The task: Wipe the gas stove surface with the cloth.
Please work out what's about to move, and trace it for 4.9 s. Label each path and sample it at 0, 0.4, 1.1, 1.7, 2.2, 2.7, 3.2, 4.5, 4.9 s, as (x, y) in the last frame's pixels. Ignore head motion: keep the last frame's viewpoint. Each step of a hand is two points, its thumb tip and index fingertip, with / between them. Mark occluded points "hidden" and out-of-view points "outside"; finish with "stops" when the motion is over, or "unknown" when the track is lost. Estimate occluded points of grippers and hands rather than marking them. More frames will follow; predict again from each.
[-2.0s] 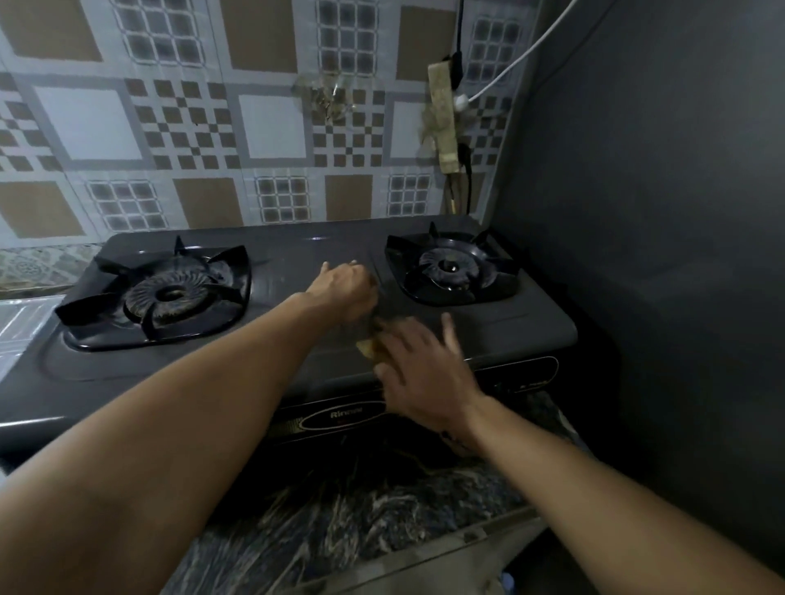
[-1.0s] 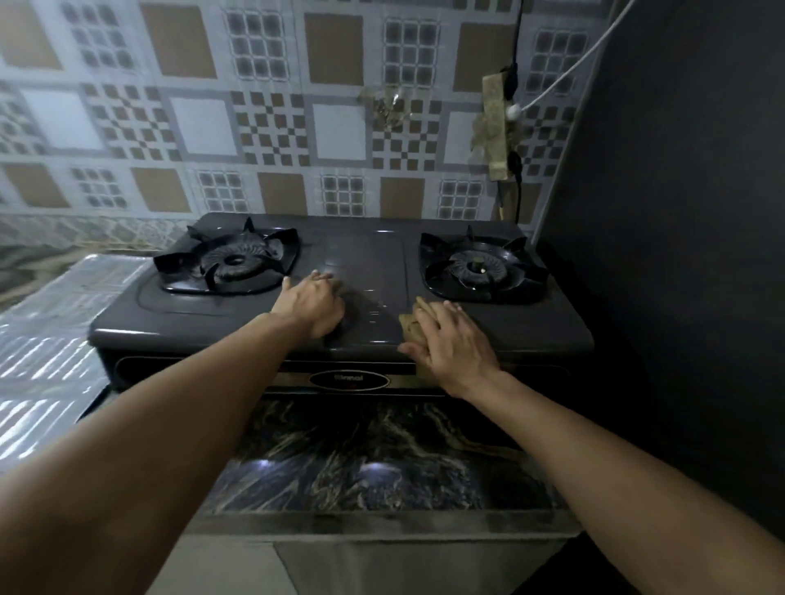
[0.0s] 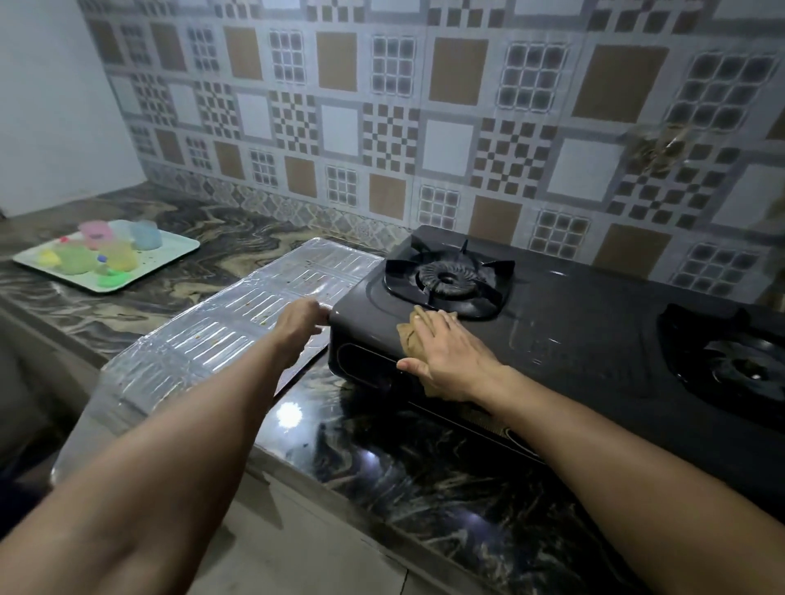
brown cloth: (417, 343) (350, 311) (335, 358) (411, 312) (430, 341) (459, 330) (470, 343) (400, 319) (533, 362)
left hand: (329, 315)/(342, 320) (298, 312)/(310, 309) (280, 304)/(285, 305) (371, 315)/(386, 310) (423, 264)/(415, 277) (427, 267)/(422, 281) (335, 304)/(334, 311) (315, 286)/(323, 300) (451, 316)/(448, 302)
right hand: (397, 361)/(416, 313) (331, 313)/(358, 284) (329, 361)/(327, 362) (431, 279)/(419, 278) (438, 295)/(427, 309) (485, 307)/(497, 298) (434, 368)/(447, 316) (365, 348)/(367, 299) (483, 370)/(508, 331)

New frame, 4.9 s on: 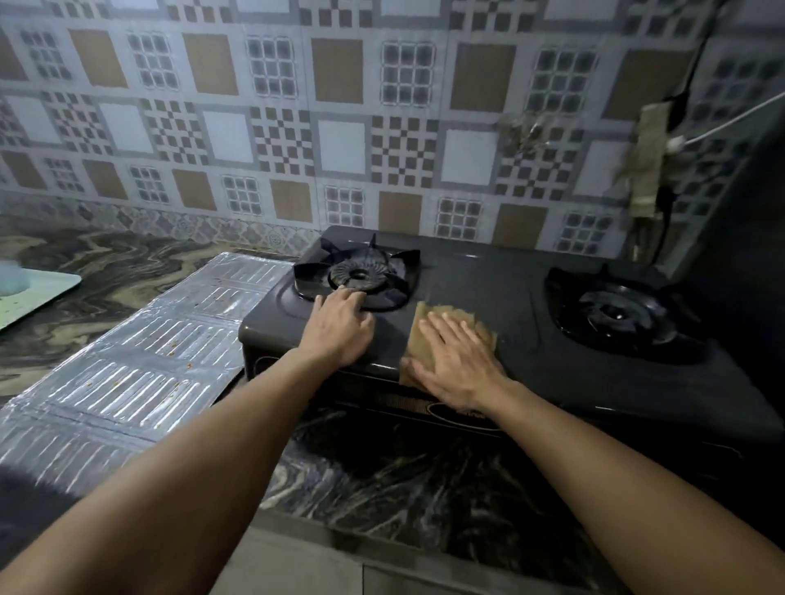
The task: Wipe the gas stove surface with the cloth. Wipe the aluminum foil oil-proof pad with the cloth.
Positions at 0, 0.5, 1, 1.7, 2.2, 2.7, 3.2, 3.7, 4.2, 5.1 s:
brown cloth: (446, 341) (559, 370) (690, 401) (746, 406) (688, 465) (619, 419) (445, 408) (284, 413) (172, 392) (85, 460)
aluminum foil oil-proof pad: (147, 362) (147, 362) (147, 362) (147, 362) (147, 362) (147, 362) (147, 362) (147, 362) (141, 383) (184, 373)
left hand: (365, 311)/(363, 299) (432, 337)/(432, 332) (562, 385)/(543, 346) (562, 389)/(539, 346) (560, 390)/(537, 359) (562, 376)/(561, 396) (411, 369)/(416, 369) (252, 365)/(248, 360) (41, 467)/(30, 473) outside
right hand: (401, 358)/(423, 316) (526, 380)/(540, 339) (655, 428)/(659, 368) (752, 399)/outside (692, 448)/(681, 440) (661, 382)/(618, 394) (481, 414)/(460, 399) (284, 404)/(276, 399) (154, 380)/(152, 377) (87, 492)/(61, 470)

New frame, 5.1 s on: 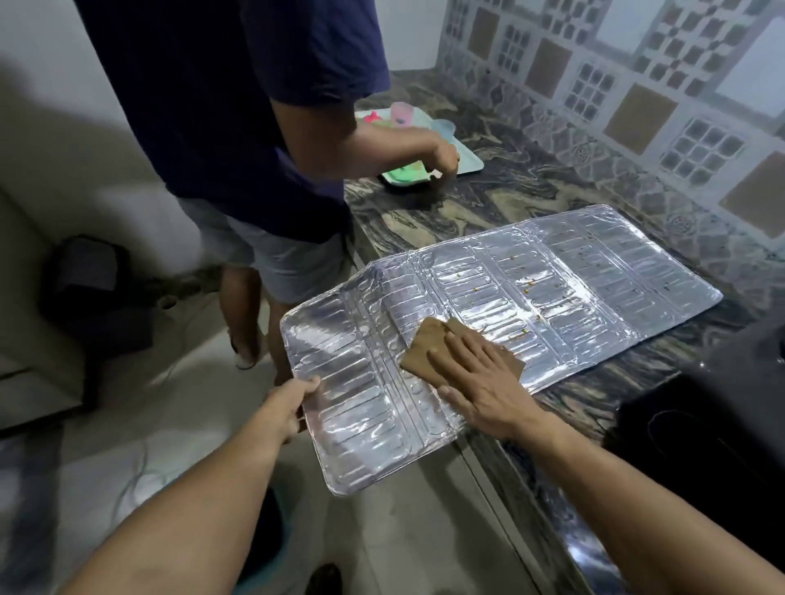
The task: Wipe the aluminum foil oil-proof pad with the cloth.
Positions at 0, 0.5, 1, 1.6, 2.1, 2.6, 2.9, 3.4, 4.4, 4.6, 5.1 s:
brown cloth: (451, 356) (456, 352) (423, 400) (371, 421) (375, 441) (455, 301) (439, 331) (344, 381) (407, 304) (348, 318) (388, 262)
aluminum foil oil-proof pad: (505, 307) (520, 316) (525, 315) (526, 318) (527, 319) (539, 319) (524, 317) (515, 323) (500, 319) (495, 318) (490, 317)
left hand: (325, 378)/(322, 389) (313, 375)/(352, 392) (316, 380)/(357, 388) (290, 369)/(359, 374) (312, 369)/(363, 370) (330, 378)/(332, 378) (326, 382)/(333, 373) (309, 375)/(320, 368) (277, 305)/(325, 316) (270, 300)/(332, 312) (265, 295)/(318, 305)
right hand: (442, 385)/(431, 347) (443, 364)/(431, 352) (444, 422)/(428, 410) (378, 460)/(349, 427) (408, 457)/(371, 462) (464, 308)/(451, 294) (425, 357)/(415, 324) (358, 409)/(333, 387) (393, 313)/(385, 291) (345, 335)/(332, 307) (386, 264)/(379, 247)

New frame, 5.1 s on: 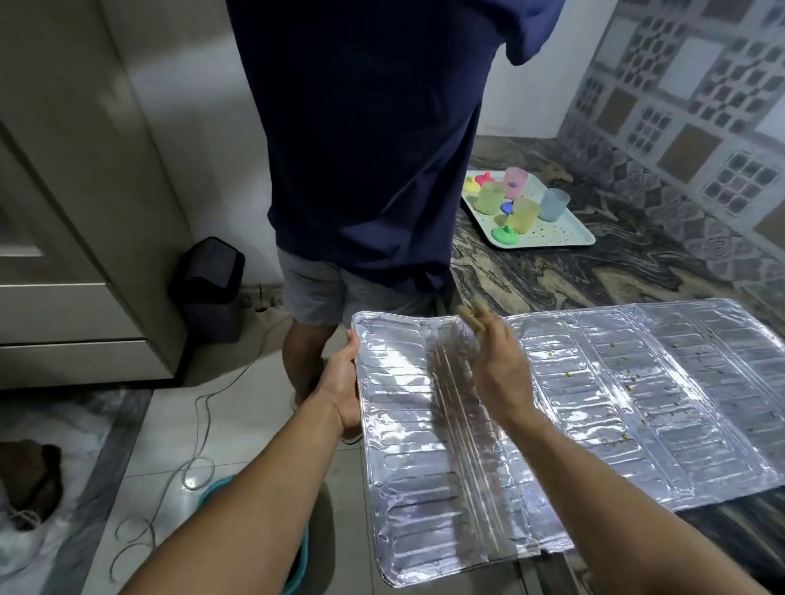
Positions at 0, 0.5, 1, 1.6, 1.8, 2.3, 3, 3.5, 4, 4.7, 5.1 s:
brown cloth: (481, 324) (425, 331) (379, 354) (533, 364) (534, 403) (548, 409) (632, 437) (637, 435) (605, 420) (613, 404) (552, 373)
aluminum foil oil-proof pad: (584, 411) (571, 402) (577, 407) (597, 414) (615, 415) (610, 422) (591, 419) (593, 425) (575, 414) (573, 410) (589, 413)
left hand: (355, 328)/(400, 349) (361, 325)/(403, 346) (356, 321)/(399, 345) (379, 363)/(349, 355) (432, 372)/(420, 343) (535, 463)/(505, 389) (550, 493)/(515, 392) (543, 488)/(510, 391) (540, 467)/(506, 363) (538, 464)/(506, 366) (522, 405)/(500, 362)
right hand: (479, 327)/(473, 306) (426, 335)/(421, 323) (389, 377)/(375, 355) (528, 374)/(518, 360) (513, 430)/(517, 392) (546, 449)/(547, 409) (638, 462)/(629, 424) (633, 455)/(628, 416) (618, 432)/(604, 421) (619, 419)/(621, 394) (535, 383)/(533, 353)

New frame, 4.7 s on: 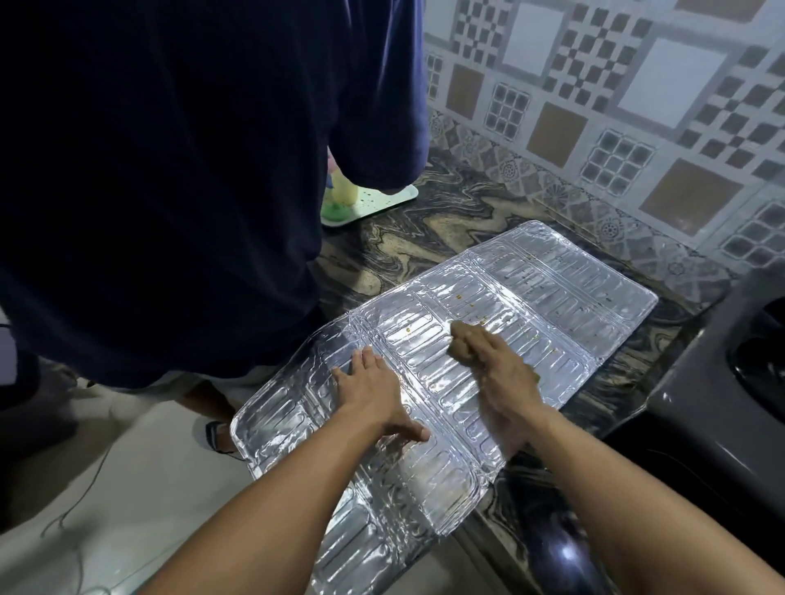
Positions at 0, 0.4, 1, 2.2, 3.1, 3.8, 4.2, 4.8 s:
brown cloth: (471, 346) (413, 342) (399, 322) (389, 312) (511, 320) (500, 341) (485, 343) (495, 342)
aluminum foil oil-proof pad: (442, 368) (455, 363) (470, 356) (473, 350) (449, 363) (456, 370) (442, 370) (448, 370)
left hand: (428, 433)/(374, 351) (399, 383)/(367, 349) (398, 385)/(363, 344) (398, 384)/(360, 339) (401, 387)/(359, 349) (433, 414)/(405, 361) (417, 412)/(397, 341) (437, 395)/(418, 316)
right hand: (478, 357)/(474, 333) (402, 360)/(392, 330) (390, 340)/(375, 314) (376, 326)/(363, 307) (497, 316)/(493, 305) (512, 328)/(502, 320) (476, 354)/(469, 340) (478, 360)/(488, 334)

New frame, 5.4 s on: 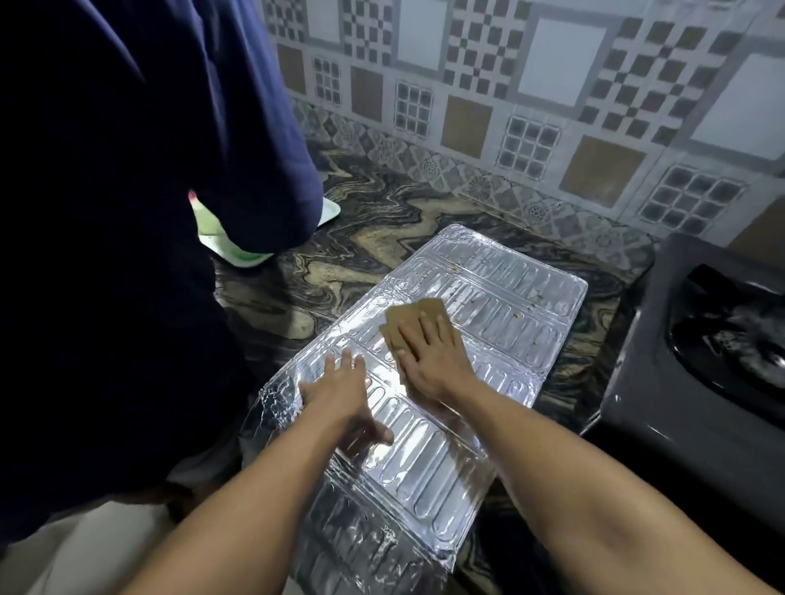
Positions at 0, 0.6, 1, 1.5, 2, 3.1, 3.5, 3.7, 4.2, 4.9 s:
brown cloth: (415, 329) (389, 307) (411, 349) (476, 364) (501, 367) (436, 318) (390, 319) (406, 295) (427, 272) (470, 261)
aluminum foil oil-proof pad: (399, 405) (407, 399) (404, 410) (407, 414) (404, 427) (403, 426) (401, 430) (405, 426) (405, 421) (409, 420)
left hand: (394, 438)/(359, 350) (394, 437)/(360, 349) (396, 433)/(357, 348) (403, 418)/(355, 374) (399, 421)/(364, 337) (398, 417)/(365, 334) (397, 417)/(365, 334) (399, 416)/(367, 334) stops
right hand: (399, 346)/(403, 319) (378, 327)/(370, 300) (399, 376)/(391, 340) (443, 385)/(459, 348) (466, 378)/(494, 350) (425, 334)/(422, 303) (394, 338)/(376, 311) (413, 315)/(390, 284) (432, 294)/(412, 259) (463, 279)/(459, 255)

